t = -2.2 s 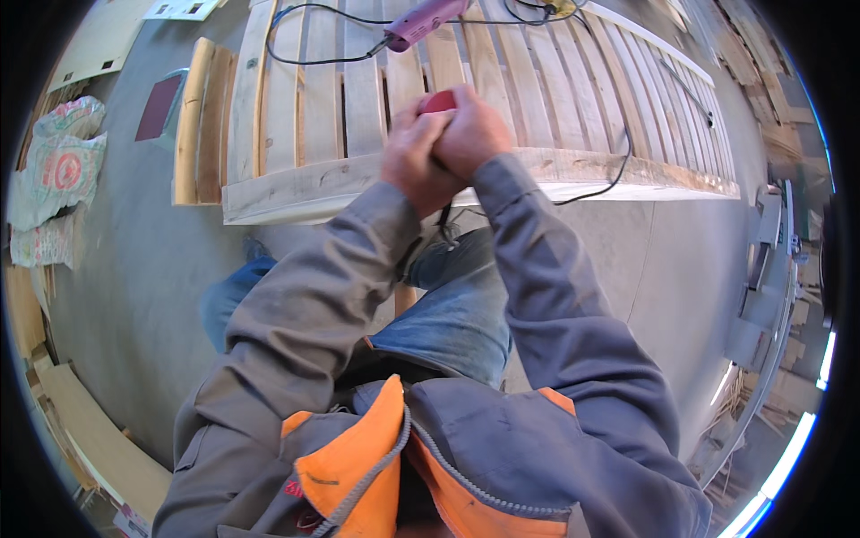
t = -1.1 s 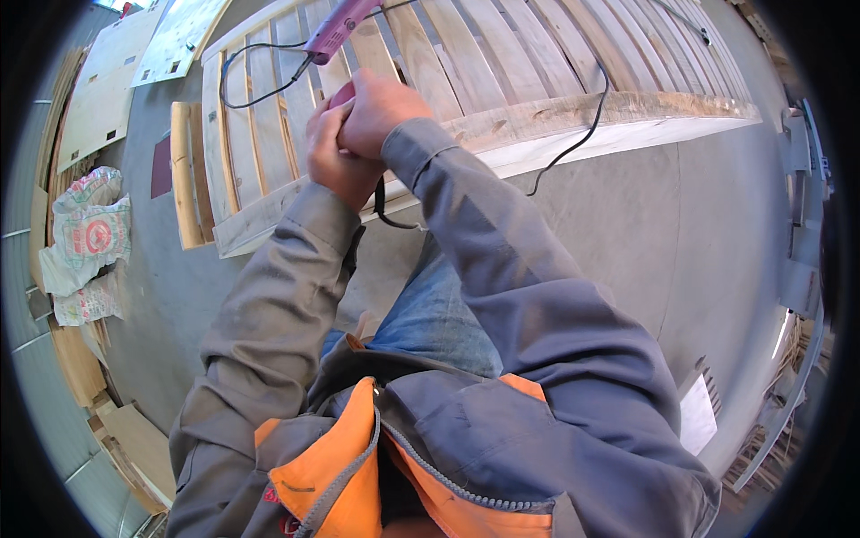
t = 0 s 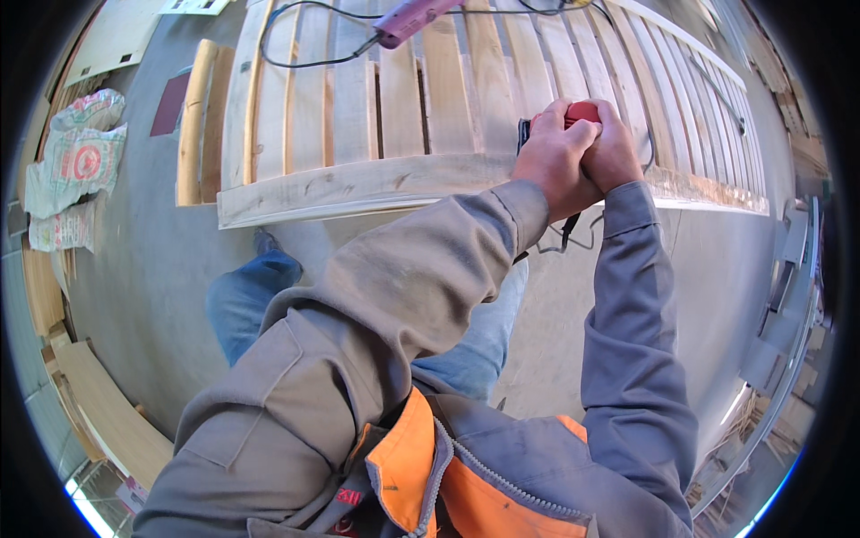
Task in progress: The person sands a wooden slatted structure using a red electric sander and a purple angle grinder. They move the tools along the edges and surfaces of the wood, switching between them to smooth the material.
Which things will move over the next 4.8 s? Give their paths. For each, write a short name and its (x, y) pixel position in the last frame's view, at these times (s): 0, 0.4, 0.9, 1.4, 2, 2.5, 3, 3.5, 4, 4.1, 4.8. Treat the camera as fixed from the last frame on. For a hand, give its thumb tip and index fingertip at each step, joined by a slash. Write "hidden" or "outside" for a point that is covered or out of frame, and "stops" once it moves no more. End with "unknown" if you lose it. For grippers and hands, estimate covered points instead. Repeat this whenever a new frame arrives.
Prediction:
red electric sander: (575, 121) (487, 108) (349, 123) (243, 156) (318, 127) (448, 107) (572, 121) (517, 119) (358, 136) (321, 145) (195, 208)
left hand: (612, 179)/(600, 133) (530, 163)/(509, 110) (391, 169)/(351, 125) (282, 191)/(242, 160) (368, 175)/(326, 134) (492, 165)/(470, 116) (605, 181)/(592, 137) (555, 176)/(533, 136) (404, 189)/(364, 142) (365, 196)/(321, 152) (230, 224)/(196, 211)
right hand: (570, 124)/(580, 106) (485, 113)/(497, 90) (355, 127)/(364, 103) (244, 164)/(258, 138) (323, 138)/(338, 115) (446, 121)/(461, 99) (572, 125)/(576, 108) (521, 124)/(529, 105) (365, 143)/(376, 114) (330, 152)/(339, 122) (209, 215)/(216, 187)

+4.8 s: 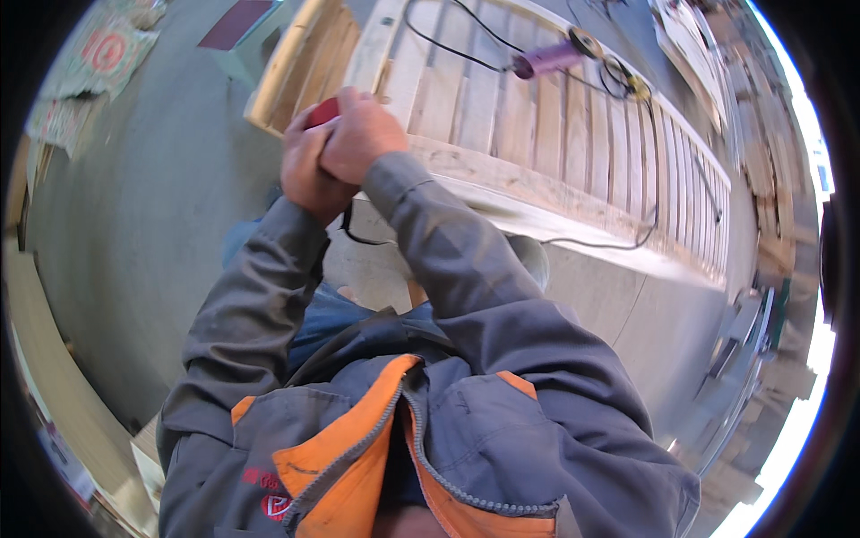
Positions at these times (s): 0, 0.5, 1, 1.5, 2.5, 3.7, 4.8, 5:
red electric sander: (324, 117) (430, 132) (557, 176) (572, 191) (398, 129) (530, 155) (495, 147) (485, 142)
left hand: (367, 151)/(344, 119) (461, 180)/(452, 145) (568, 230)/(573, 192) (602, 243)/(602, 201) (435, 174)/(411, 129) (557, 203)/(553, 164) (542, 189)/(539, 153) (530, 183)/(527, 147)
right hand: (331, 133)/(344, 111) (431, 147)/(443, 129) (553, 182)/(560, 162) (579, 193)/(590, 176) (407, 134)/(411, 110) (535, 158)/(542, 138) (525, 148)/(536, 130) (516, 144)/(528, 125)

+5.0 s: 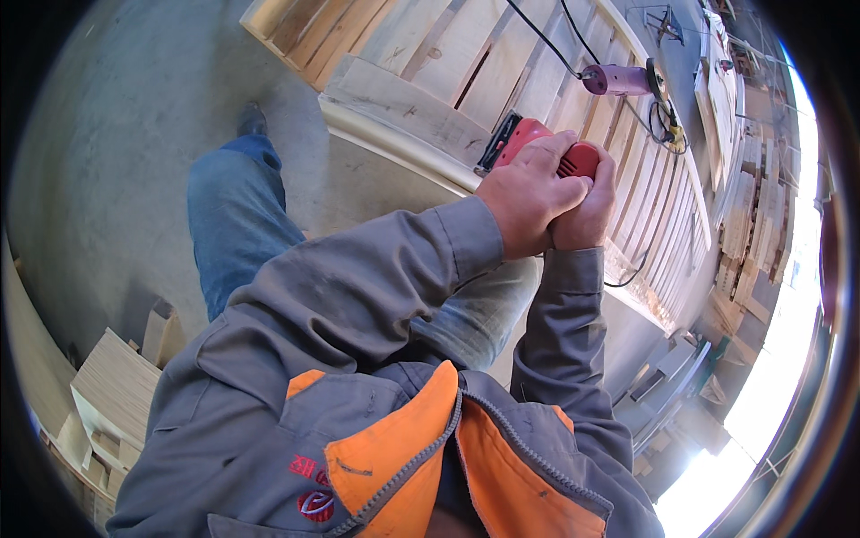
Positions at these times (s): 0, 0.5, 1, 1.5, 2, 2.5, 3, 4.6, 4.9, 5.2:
red electric sander: (533, 148) (511, 129) (477, 100) (443, 75) (421, 54) (531, 147) (597, 210) (587, 211) (583, 203) (582, 197)
left hand: (571, 220)/(587, 185) (553, 201)/(566, 165) (525, 179)/(538, 133) (494, 153)/(506, 101) (466, 128)/(475, 75) (547, 226)/(574, 195) (443, 279)/(473, 260) (321, 251)/(324, 232) (316, 248)/(317, 230) (313, 244)/(313, 227)
right hand: (563, 163)/(581, 144) (546, 144)/(562, 123) (512, 118)/(539, 95) (479, 92)/(512, 66) (436, 73)/(480, 34) (529, 170)/(577, 147) (603, 239)/(627, 198) (576, 216)/(607, 188) (571, 209)/(603, 179) (576, 207)/(606, 174)

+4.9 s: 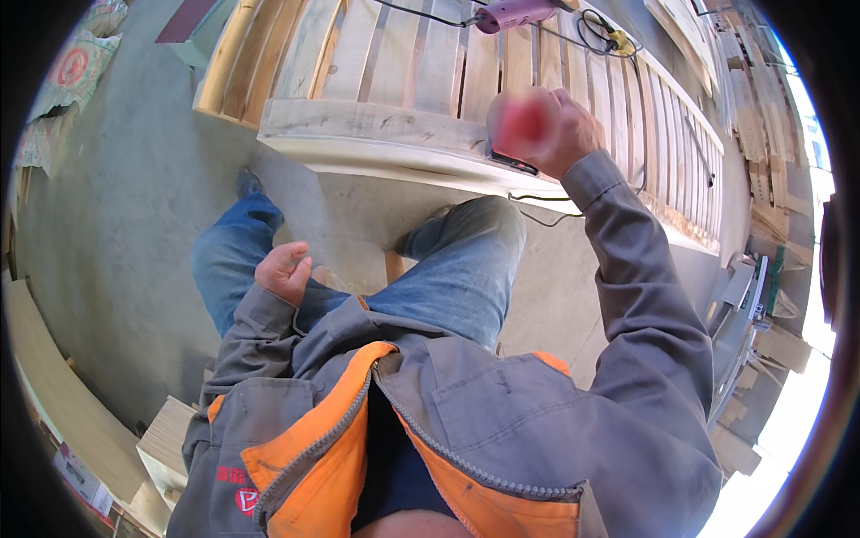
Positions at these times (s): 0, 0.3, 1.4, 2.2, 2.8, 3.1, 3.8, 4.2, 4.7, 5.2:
red electric sander: (521, 130) (515, 125) (465, 113) (410, 103) (362, 96) (376, 101) (445, 114) (494, 154) (555, 159) (534, 138)
right hand: (511, 141)/(530, 100) (515, 137)/(527, 93) (471, 126)/(472, 78) (418, 114)/(416, 65) (370, 103)/(368, 56) (384, 109)/(384, 57) (451, 124)/(460, 75) (501, 167)/(513, 120) (559, 169)/(583, 133) (540, 153)/(556, 110)

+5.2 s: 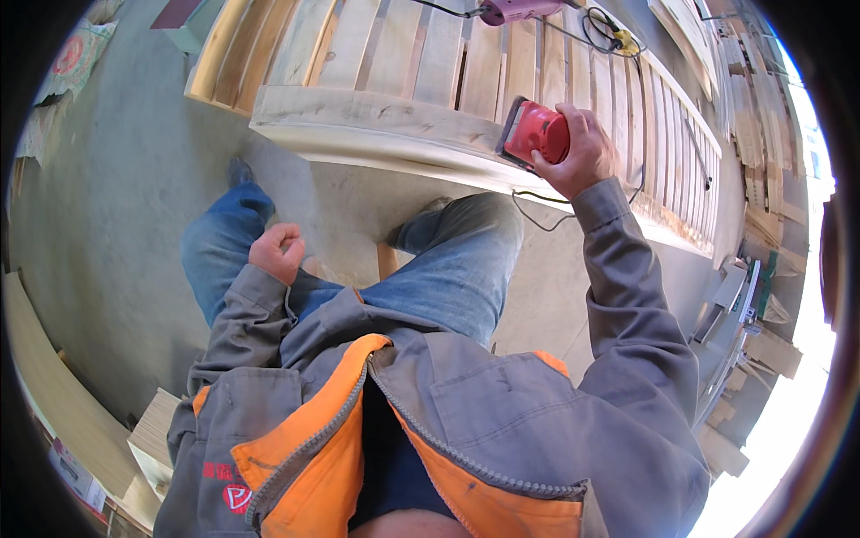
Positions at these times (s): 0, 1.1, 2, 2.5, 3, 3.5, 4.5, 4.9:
red electric sander: (536, 134) (449, 101) (382, 89) (348, 85) (312, 83) (278, 82) (353, 116) (449, 135)
left hand: (297, 242)/(297, 233) (298, 239)/(296, 225) (297, 237)/(296, 222) stops
right hand: (542, 150)/(560, 107) (458, 118)/(460, 65) (392, 102)/(390, 51) (356, 98)/(355, 45) (319, 94)/(316, 40) (280, 91)/(281, 38) (357, 124)/(373, 70) (451, 140)/(476, 91)

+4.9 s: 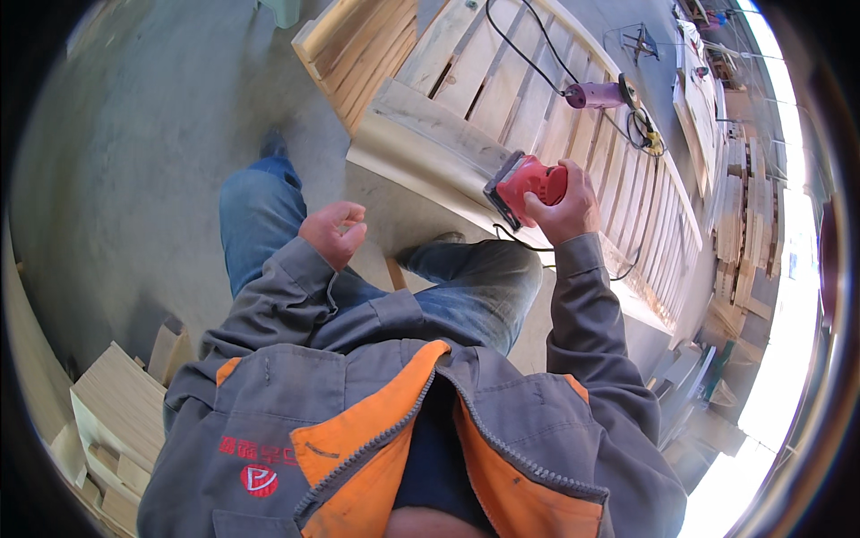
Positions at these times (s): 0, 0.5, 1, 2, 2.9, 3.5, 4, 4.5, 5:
red electric sander: (527, 187) (441, 124) (435, 116) (541, 168) (593, 231) (597, 233) (588, 227) (511, 160) (579, 207)
left hand: (360, 226)/(360, 214) (362, 227)/(362, 212) (356, 222)/(356, 203) (364, 226)/(364, 208) (403, 187)/(427, 139) (442, 213)/(472, 172) (430, 225)/(451, 195) (373, 233)/(379, 208) (342, 230)/(339, 206)
right hand: (528, 192)/(558, 160) (442, 125)/(470, 87) (435, 117)/(465, 75) (541, 174)/(569, 150) (592, 236)/(622, 224) (594, 240)/(625, 230) (588, 229)/(615, 216) (507, 168)/(535, 152) (584, 200)/(604, 201)

